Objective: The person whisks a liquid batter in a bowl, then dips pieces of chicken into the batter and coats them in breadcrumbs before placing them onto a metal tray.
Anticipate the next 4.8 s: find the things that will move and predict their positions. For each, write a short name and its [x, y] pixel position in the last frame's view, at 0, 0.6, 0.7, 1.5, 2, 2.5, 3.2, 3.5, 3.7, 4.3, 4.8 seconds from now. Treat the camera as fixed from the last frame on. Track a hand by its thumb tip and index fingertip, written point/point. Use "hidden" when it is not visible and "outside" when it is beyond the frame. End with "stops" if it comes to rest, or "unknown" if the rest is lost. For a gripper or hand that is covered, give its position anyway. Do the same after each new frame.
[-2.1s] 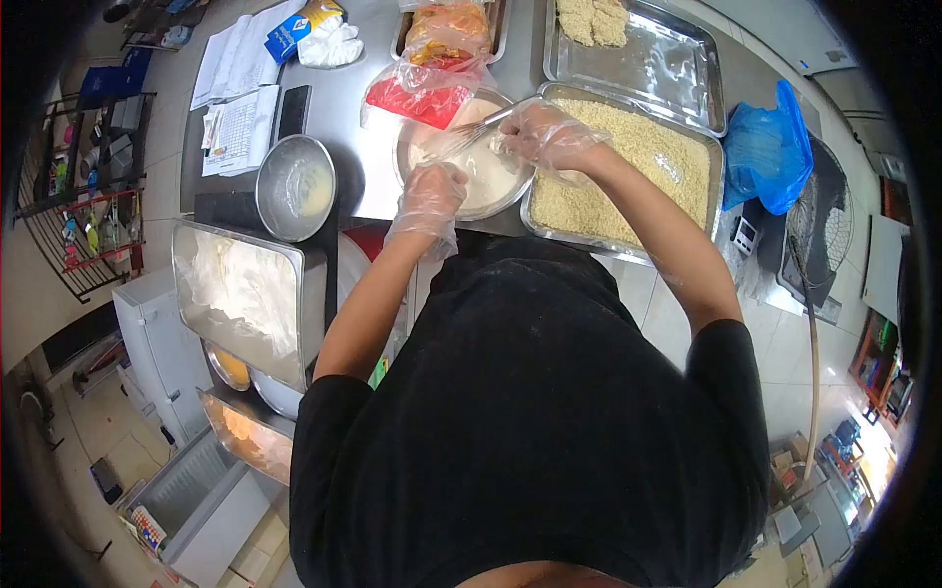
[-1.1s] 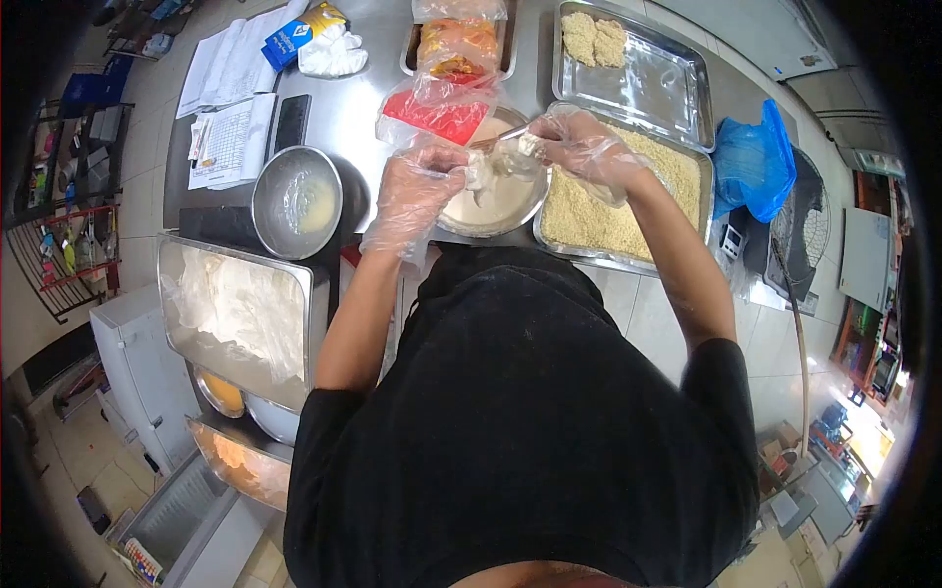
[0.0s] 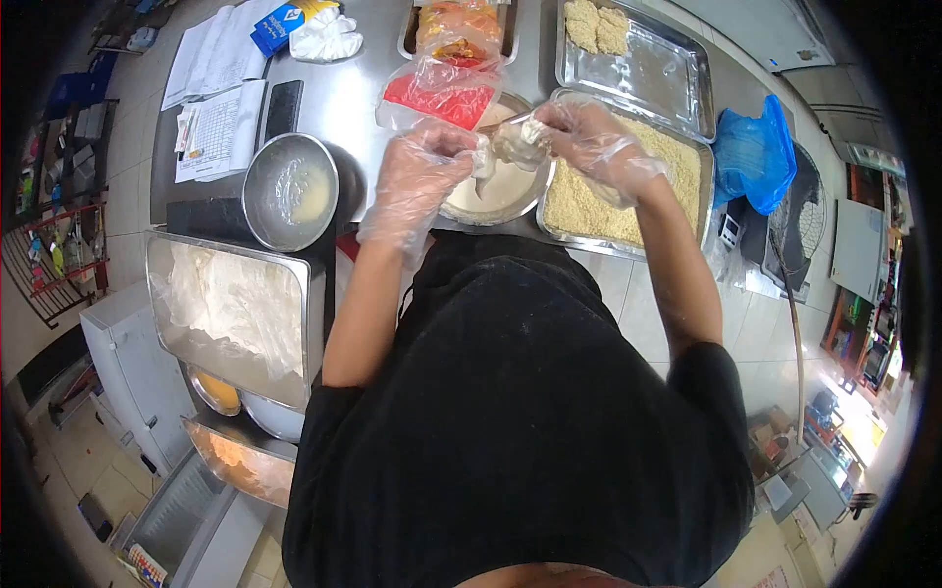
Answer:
battered chicken piece: [517, 144] [515, 146] [513, 149] [626, 152] [650, 198] hidden hidden hidden hidden hidden hidden
battered chicken piece: [483, 162] [481, 155] [482, 160] [473, 166] [500, 169] [496, 172] [491, 159] [487, 157] [480, 159] stops
left hand: [475, 158]/[475, 146] [473, 153]/[473, 140] [475, 159]/[475, 147] [455, 168]/[456, 154] [482, 176]/[484, 158] [476, 179]/[477, 161] [466, 164]/[468, 147] [465, 160]/[463, 141] [461, 155]/[454, 138] [467, 154]/[457, 141] [463, 147]/[450, 136]
right hand: [544, 135]/[533, 129] [541, 135]/[535, 129] [534, 140]/[527, 132] [663, 159]/[650, 154] [667, 175]/[665, 169] [614, 201]/[605, 146] [630, 225]/[645, 179] [648, 233]/[683, 199] [662, 236]/[688, 204] [664, 229]/[682, 198] [645, 183]/[654, 158]

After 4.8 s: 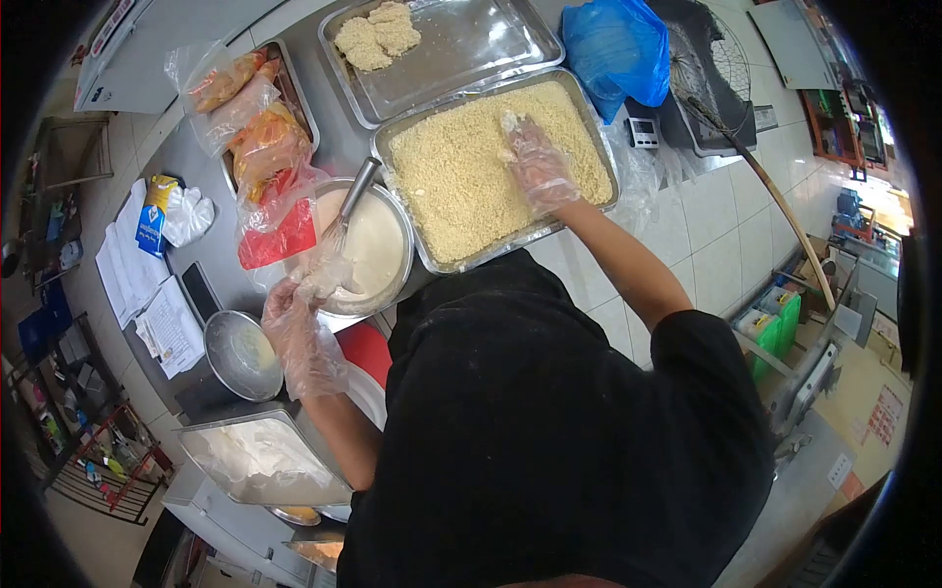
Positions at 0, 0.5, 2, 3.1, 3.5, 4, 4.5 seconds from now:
battered chicken piece: [325, 273] [319, 271] [306, 272] [307, 271] [307, 270] [305, 268] [299, 278]
left hand: [307, 280]/[294, 275] [290, 282]/[279, 277] [277, 281]/[270, 274] [279, 279]/[271, 271] [278, 282]/[271, 274] [274, 280]/[266, 276] [274, 290]/[265, 287]
right hand: [507, 161]/[502, 129] [498, 156]/[503, 116] [499, 202]/[482, 168] [572, 179]/[577, 146] [530, 146]/[535, 115] [508, 145]/[514, 112] [537, 135]/[535, 104]

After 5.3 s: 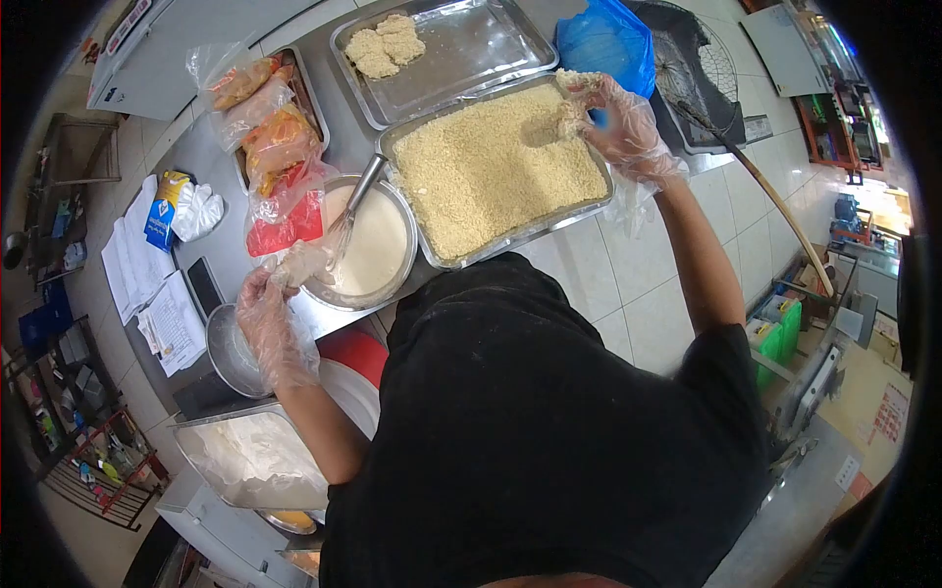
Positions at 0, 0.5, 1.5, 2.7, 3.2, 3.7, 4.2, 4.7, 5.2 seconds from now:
battered chicken piece: [548, 128] [526, 105] [430, 32] stops
battered chicken piece: [303, 263] [311, 270] [327, 277] [309, 265] [428, 183] [466, 164] [466, 164] [466, 164] hidden
left hand: [279, 270]/[272, 267] [282, 277]/[273, 273] [291, 280]/[281, 279] [282, 276]/[272, 271] [416, 175]/[414, 164] [359, 202]/[354, 189] [333, 279]/[330, 264] [340, 268]/[341, 255] [344, 262]/[347, 248]
right hand: [575, 124]/[574, 87] [549, 96]/[542, 55] [424, 9]/[420, 5] [512, 174]/[511, 137] [555, 159]/[560, 116] [535, 164]/[525, 117] [524, 184]/[521, 140] [495, 137]/[491, 105] [449, 177]/[422, 148]

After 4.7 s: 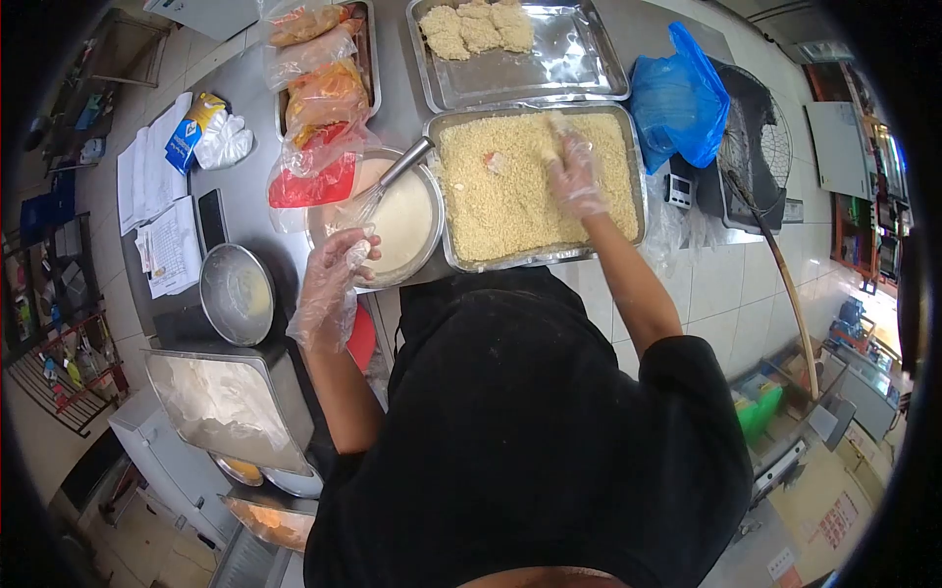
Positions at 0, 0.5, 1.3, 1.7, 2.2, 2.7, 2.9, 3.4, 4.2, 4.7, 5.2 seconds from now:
battered chicken piece: [502, 166] hidden hidden hidden [553, 172] [547, 175] [547, 175] hidden hidden hidden hidden
left hand: [361, 246]/[364, 232] [367, 241]/[372, 226] [375, 243]/[382, 232] [377, 248]/[384, 234] [375, 247]/[383, 233] [376, 244]/[383, 230] [378, 246]/[385, 231] [377, 246]/[383, 231] [375, 243]/[382, 231] [382, 243]/[389, 229] [378, 251]/[385, 238]
right hand: [548, 154]/[554, 122] [492, 181]/[473, 145] [496, 195]/[481, 155] [552, 165]/[561, 140] [556, 183]/[561, 165] [569, 222]/[593, 184] [559, 212]/[580, 173] [592, 172]/[588, 147] [515, 174]/[524, 135] [556, 152]/[569, 124] [554, 161]/[549, 146]

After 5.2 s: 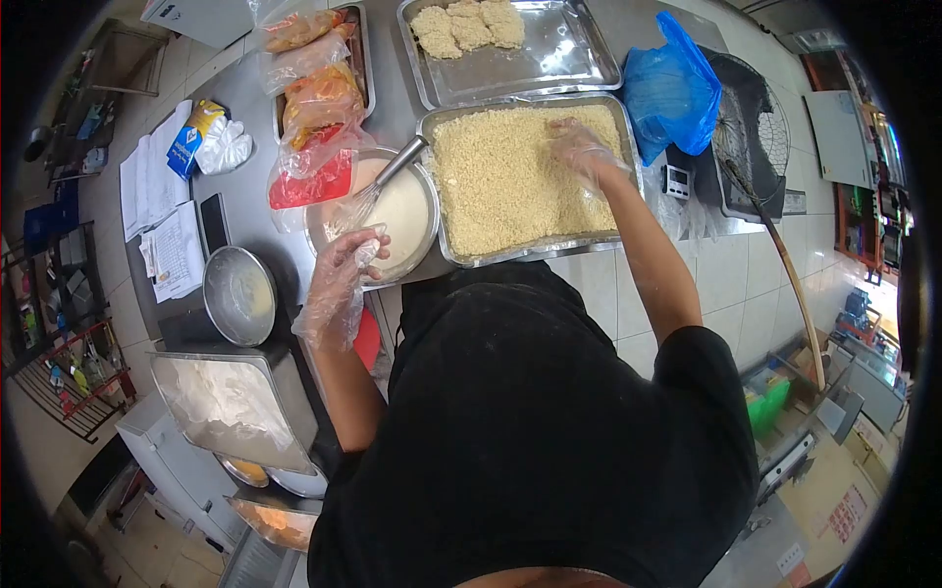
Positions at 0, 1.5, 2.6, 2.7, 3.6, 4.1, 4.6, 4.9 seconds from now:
battered chicken piece: hidden [574, 165] [534, 23] stops
left hand: [373, 247]/[380, 234] [360, 249]/[367, 236] [337, 309]/[339, 297] [334, 308]/[338, 296] [273, 290]/[283, 276] [262, 292]/[273, 279] [268, 295]/[278, 282] [266, 304]/[275, 290]
right hand: [548, 155]/[543, 140] [597, 168]/[588, 141] outside outside [304, 157]/[297, 139] [296, 161]/[301, 135] [292, 161]/[290, 131] [297, 160]/[288, 128]

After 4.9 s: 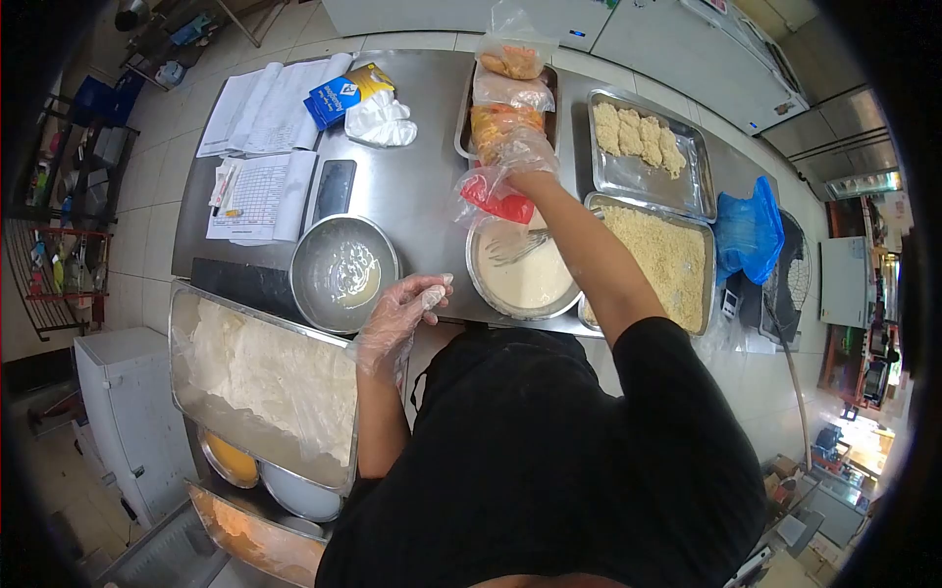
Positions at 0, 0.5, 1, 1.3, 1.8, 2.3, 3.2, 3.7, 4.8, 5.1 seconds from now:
raw marinated chicken piece: hidden hidden [566, 211] [560, 239] [550, 246] [560, 243] [573, 259] [574, 274] [573, 264] [579, 245]
raw marinated chicken piece: hidden hidden hidden hidden hidden hidden hidden hidden [510, 148] [543, 227]
left hand: [439, 292]/[446, 282] [445, 288]/[451, 279] [502, 272]/[509, 255] [559, 255]/[554, 234] [536, 237]/[528, 224] [551, 249]/[565, 216] [546, 161]/[538, 155] [544, 141]/[534, 139] [487, 129]/[492, 126] [519, 186]/[535, 183]
right hand: [487, 174]/[493, 142] [499, 160]/[496, 131] [583, 191]/[564, 187] [565, 250]/[554, 236] [579, 259]/[581, 238] [576, 258]/[586, 236] [574, 257]/[578, 273] [579, 276]/[581, 285] [584, 264]/[573, 260] [597, 240]/[572, 230]

